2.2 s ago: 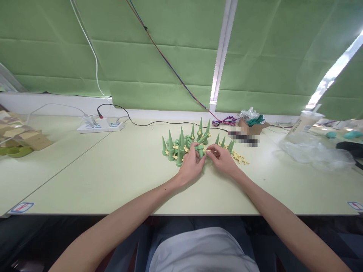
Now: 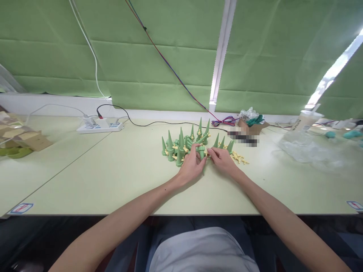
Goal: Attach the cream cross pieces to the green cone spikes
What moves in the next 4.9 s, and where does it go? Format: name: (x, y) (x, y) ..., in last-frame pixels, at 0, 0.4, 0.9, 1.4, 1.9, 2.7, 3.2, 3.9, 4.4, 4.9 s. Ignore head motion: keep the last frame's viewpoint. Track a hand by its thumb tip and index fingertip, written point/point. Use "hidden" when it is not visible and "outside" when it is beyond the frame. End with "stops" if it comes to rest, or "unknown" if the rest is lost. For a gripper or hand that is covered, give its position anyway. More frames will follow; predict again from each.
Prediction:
right hand: (208, 149)/(212, 159) (207, 151)/(208, 155) (208, 149)/(212, 158) (208, 150)/(214, 159) (208, 150)/(208, 152) (208, 149)/(209, 154) (207, 151)/(208, 155) (208, 151)/(207, 152) (207, 152)/(206, 151) (208, 151)/(208, 154)

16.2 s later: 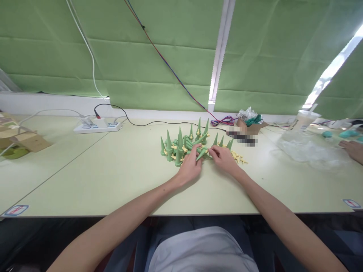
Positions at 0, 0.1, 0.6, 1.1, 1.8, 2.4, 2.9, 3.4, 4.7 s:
green cone spike: (201, 154) (201, 153) (202, 153) (203, 152) (206, 153) (212, 149) (210, 147) (208, 146) (208, 145)
cream cross piece: (208, 153) (208, 153) (208, 152) (208, 152) (210, 148) (212, 144) hidden hidden hidden
left hand: (202, 159)/(203, 146) (202, 159)/(204, 148) (203, 158)/(204, 151) (204, 155)/(205, 153) (205, 161)/(205, 162) (206, 162)/(207, 162) (206, 163)/(207, 166) stops
right hand: (209, 149)/(212, 157) (208, 150)/(213, 157) (208, 150)/(213, 157) (209, 149)/(213, 157) (204, 156)/(207, 157) (214, 144)/(214, 147) (214, 143)/(213, 146) (212, 143)/(210, 145) (212, 141)/(210, 144)

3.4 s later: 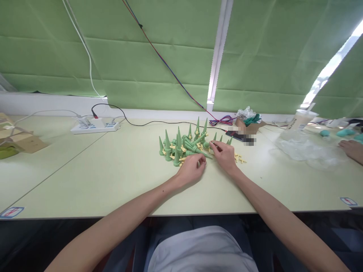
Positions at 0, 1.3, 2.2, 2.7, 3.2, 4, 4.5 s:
left hand: (204, 163)/(206, 165) (205, 163)/(205, 166) (205, 164)/(205, 167) (207, 171)/(202, 177) (208, 169)/(207, 175) stops
right hand: (211, 143)/(209, 145) (211, 141)/(209, 144) (207, 147)/(204, 146) (205, 157)/(201, 157) (188, 124)/(180, 129) (184, 123)/(176, 135) (183, 123)/(176, 133)

